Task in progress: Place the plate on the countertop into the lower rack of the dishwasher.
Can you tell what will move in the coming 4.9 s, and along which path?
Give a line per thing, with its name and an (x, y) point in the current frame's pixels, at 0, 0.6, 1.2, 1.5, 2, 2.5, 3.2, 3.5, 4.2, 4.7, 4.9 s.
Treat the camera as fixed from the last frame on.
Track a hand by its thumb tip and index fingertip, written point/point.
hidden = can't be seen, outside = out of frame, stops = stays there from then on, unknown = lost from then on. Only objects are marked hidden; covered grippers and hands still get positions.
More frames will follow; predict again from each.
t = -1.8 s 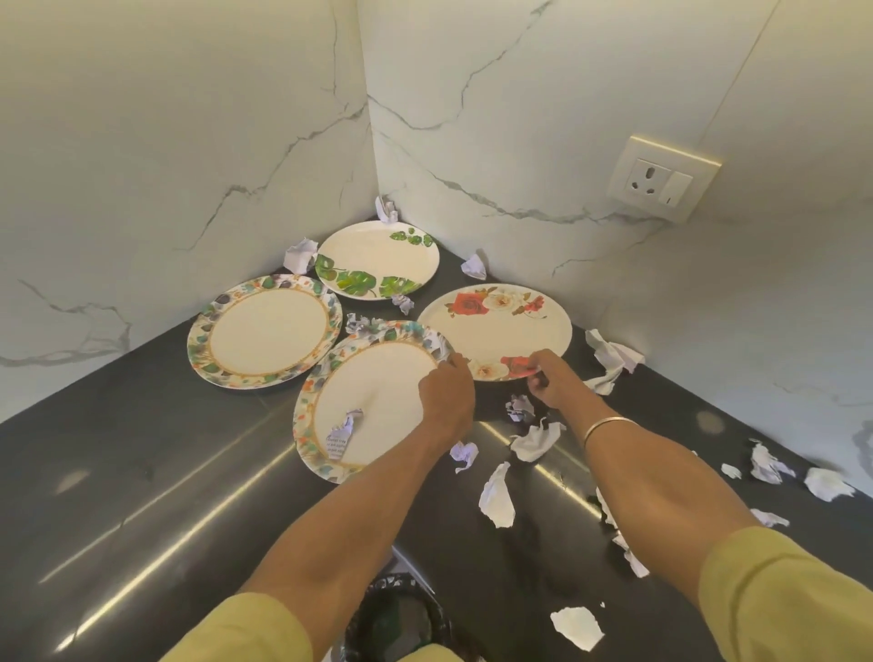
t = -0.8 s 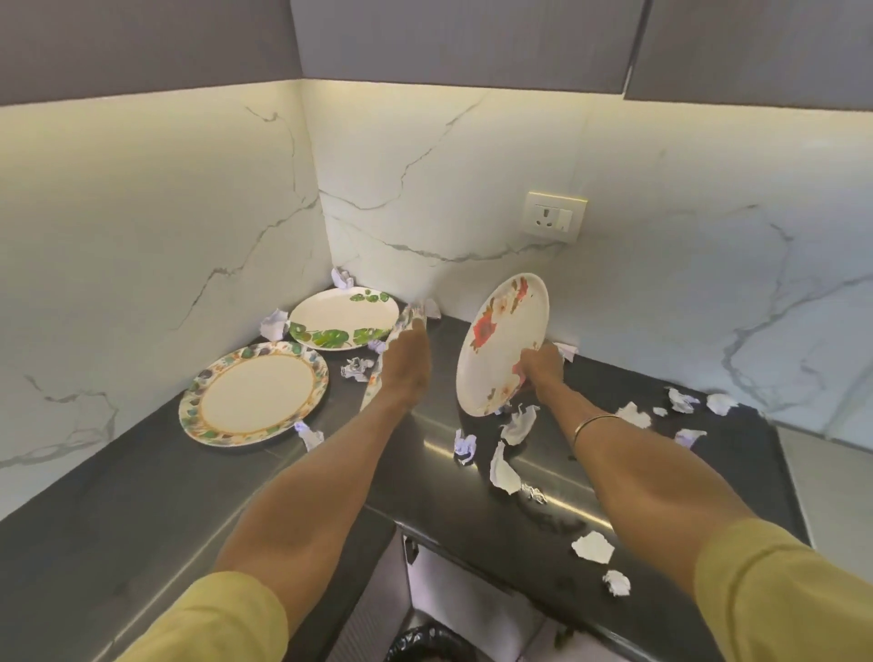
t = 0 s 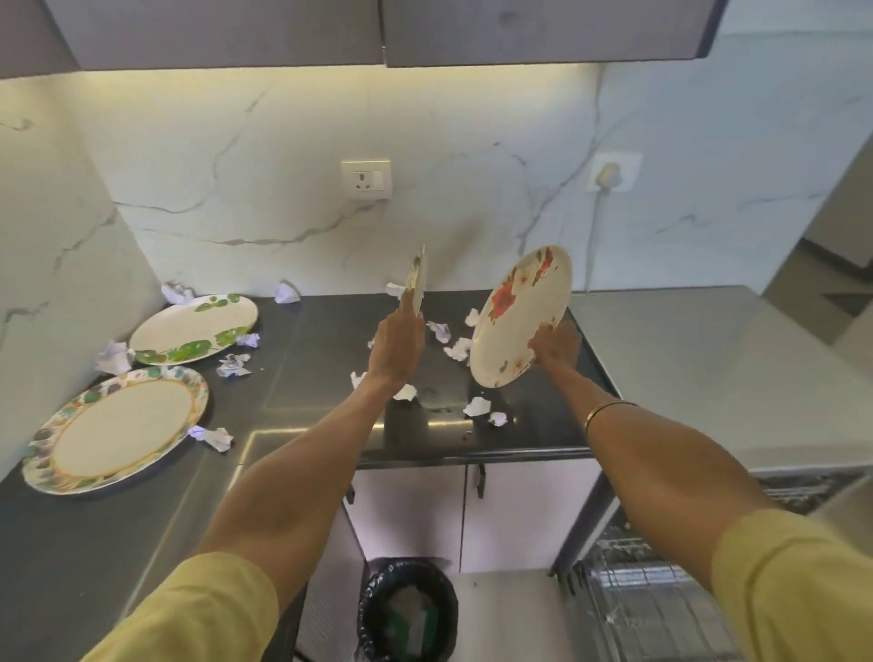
plate with multicolored floral rim: (417, 289) (543, 342) (676, 442) (736, 549) outside outside outside (844, 648) outside outside outside
white plate with red flowers: (520, 317) (620, 368) (729, 474) (791, 569) outside outside outside outside outside outside outside
left hand: (417, 317)/(410, 292) (581, 391)/(566, 359) (738, 511)/(722, 475) (851, 644)/(817, 582) outside outside outside outside outside outside outside
right hand: (544, 324)/(543, 321) (691, 406)/(694, 398) (872, 579)/(866, 550) outside outside outside outside outside outside outside outside

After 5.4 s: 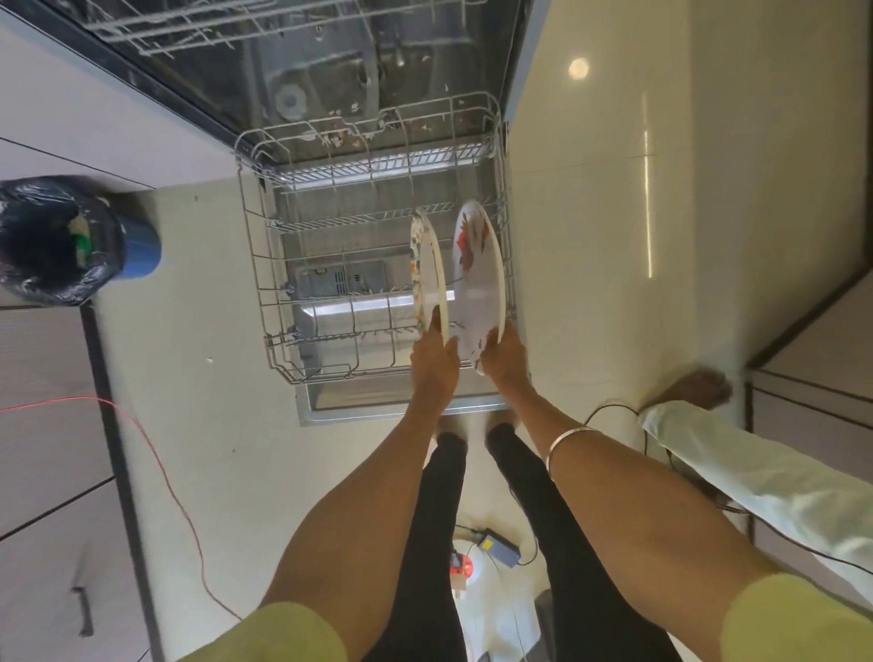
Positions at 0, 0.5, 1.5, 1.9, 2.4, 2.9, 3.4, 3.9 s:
plate with multicolored floral rim: (428, 280) (429, 285) (427, 302) (427, 302) (427, 302) (427, 302) (427, 302) hidden
left hand: (458, 332)/(443, 312) (462, 352)/(430, 316) (348, 376)/(338, 359) (274, 411)/(274, 406) outside/(21, 521) outside outside outside
right hand: (480, 324)/(488, 321) (468, 325)/(511, 297) (503, 360)/(500, 321) (453, 389)/(451, 364) (90, 516)/(137, 474) outside outside outside

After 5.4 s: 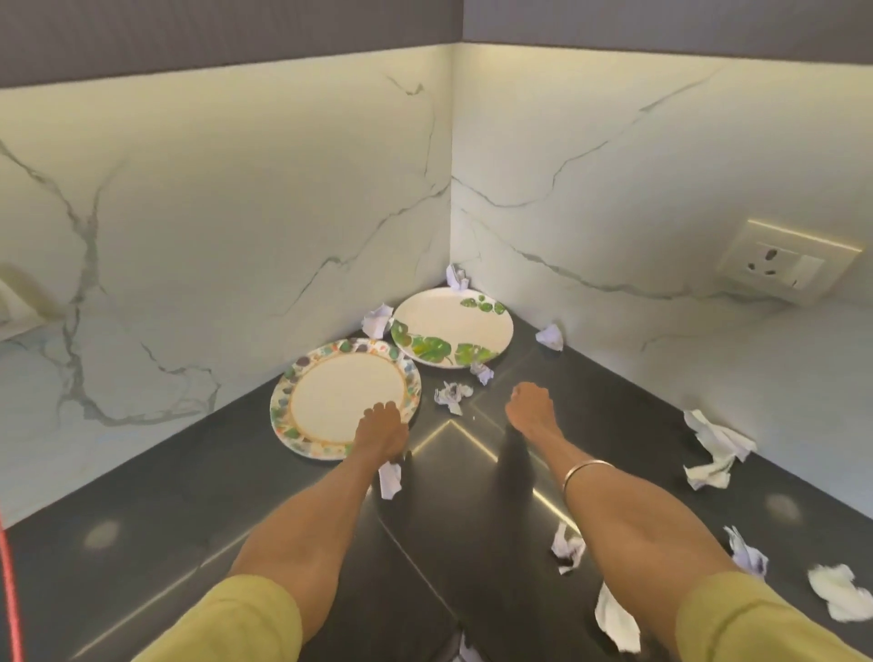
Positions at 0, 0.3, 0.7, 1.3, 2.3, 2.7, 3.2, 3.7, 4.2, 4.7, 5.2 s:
plate with multicolored floral rim: (345, 397) (345, 397) (345, 397) (345, 399) (362, 355) (431, 383) (567, 513) outside hidden hidden hidden
white plate with green leaves: (452, 328) (452, 328) (452, 328) (456, 325) (508, 322) (561, 382) (722, 579) outside hidden hidden hidden
left hand: (402, 424)/(389, 412) (415, 417)/(390, 395) (417, 410)/(396, 397) (403, 406)/(397, 387) (394, 359)/(397, 338) (452, 403)/(455, 381) (562, 536)/(577, 494) outside unknown
right hand: (523, 405)/(517, 405) (504, 380)/(513, 386) (489, 350)/(501, 372) (492, 342)/(504, 347) (537, 325)/(537, 321) (599, 403)/(598, 392) (805, 628)/(817, 608) outside unknown

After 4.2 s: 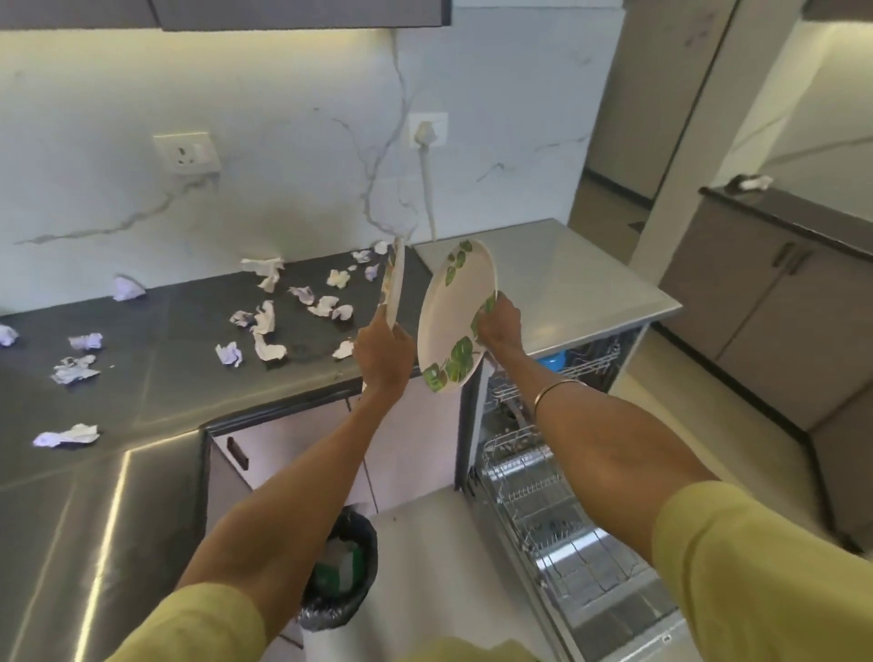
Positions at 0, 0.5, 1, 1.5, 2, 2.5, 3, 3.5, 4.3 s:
plate with multicolored floral rim: (391, 298) (494, 366) (588, 437) (673, 500) (689, 479) (690, 445) (689, 431) (664, 441) (629, 458)
white plate with green leaves: (456, 314) (557, 390) (680, 472) (774, 525) (772, 491) (756, 451) (723, 424) (692, 441) (641, 454)
left hand: (393, 326)/(389, 311) (487, 389)/(488, 379) (580, 464)/(573, 450) (657, 505)/(637, 488) (677, 492)/(655, 482) (677, 462)/(651, 454) (680, 457)/(662, 463) (653, 465)/(646, 474) (638, 502)/(638, 505)
right hand: (480, 311)/(481, 308) (590, 396)/(587, 382) (707, 481)/(704, 464) (786, 523)/(769, 501) (780, 494)/(759, 475) (756, 456)/(737, 444) (714, 434)/(696, 415) (687, 458)/(670, 436) (638, 485)/(636, 472)

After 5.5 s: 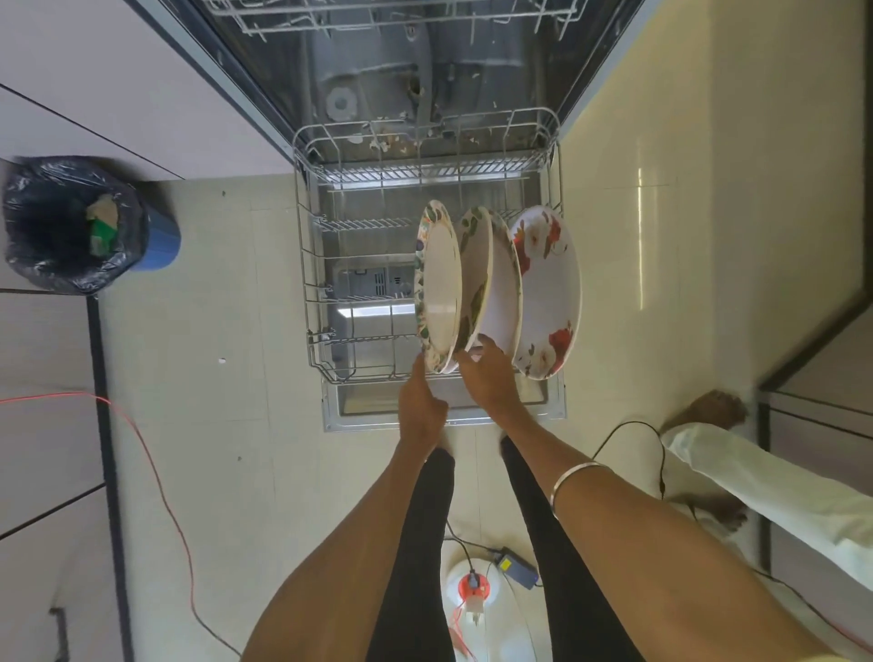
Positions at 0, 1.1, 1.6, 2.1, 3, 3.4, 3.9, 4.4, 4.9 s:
plate with multicolored floral rim: (438, 287) (418, 37) stops
white plate with green leaves: (475, 280) (444, 30) stops
lower wire dishwasher rack: (428, 254) (428, 254) (428, 254) (425, 205) (418, 174) (417, 166) (417, 147) (415, 132) (413, 128)
left hand: (442, 393)/(428, 353) (415, 388)/(416, 359) (412, 336)/(424, 332) (426, 264)/(408, 252) (423, 208)/(398, 185) (424, 191)/(394, 169) (424, 161)/(395, 129) (421, 128)/(395, 95) (418, 100)/(391, 68)
right hand: (454, 345)/(471, 335) (453, 390)/(459, 363) (451, 336)/(452, 319) (448, 276)/(458, 248) (438, 208)/(468, 184) (432, 191)/(461, 163) (430, 162)/(459, 132) (424, 122)/(453, 94) (426, 101)/(451, 71)

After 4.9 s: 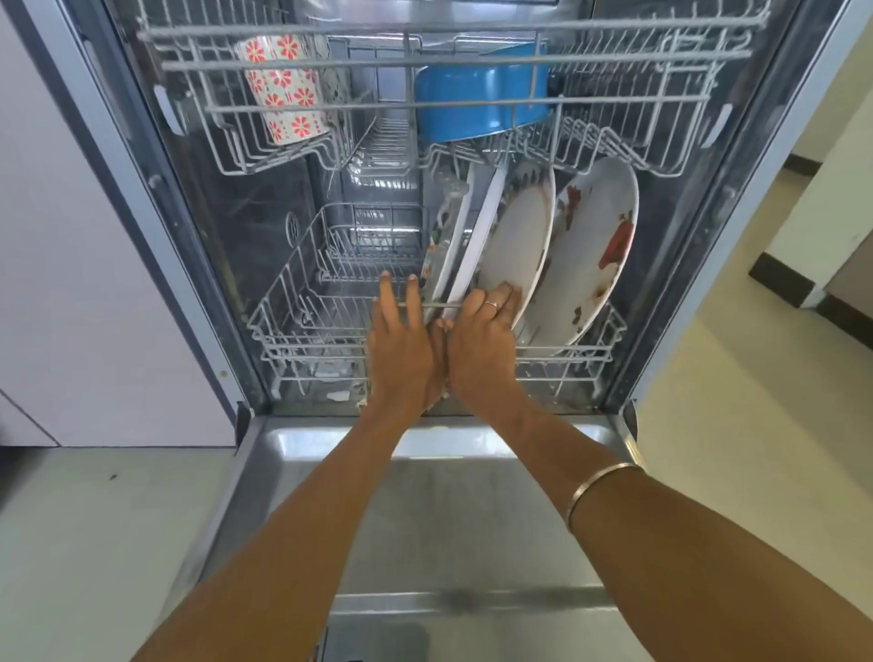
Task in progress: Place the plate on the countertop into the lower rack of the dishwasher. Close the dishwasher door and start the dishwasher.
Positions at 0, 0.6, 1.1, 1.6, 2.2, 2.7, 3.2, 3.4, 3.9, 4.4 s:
lower wire dishwasher rack: (436, 306) (435, 325) (457, 371) stops
stainless steel dishwasher door: (443, 573) (443, 573) (443, 573) (443, 573) (443, 573) (443, 573) (443, 573) (443, 573) outside outside
left hand: (439, 317)/(406, 280) (444, 323)/(410, 280) (452, 359)/(405, 290) (413, 474)/(390, 421) outside/(396, 597) outside unknown
right hand: (452, 318)/(486, 294) (450, 325)/(481, 288) (456, 366)/(475, 298) (531, 476)/(536, 400) (530, 648)/(550, 569) outside unknown

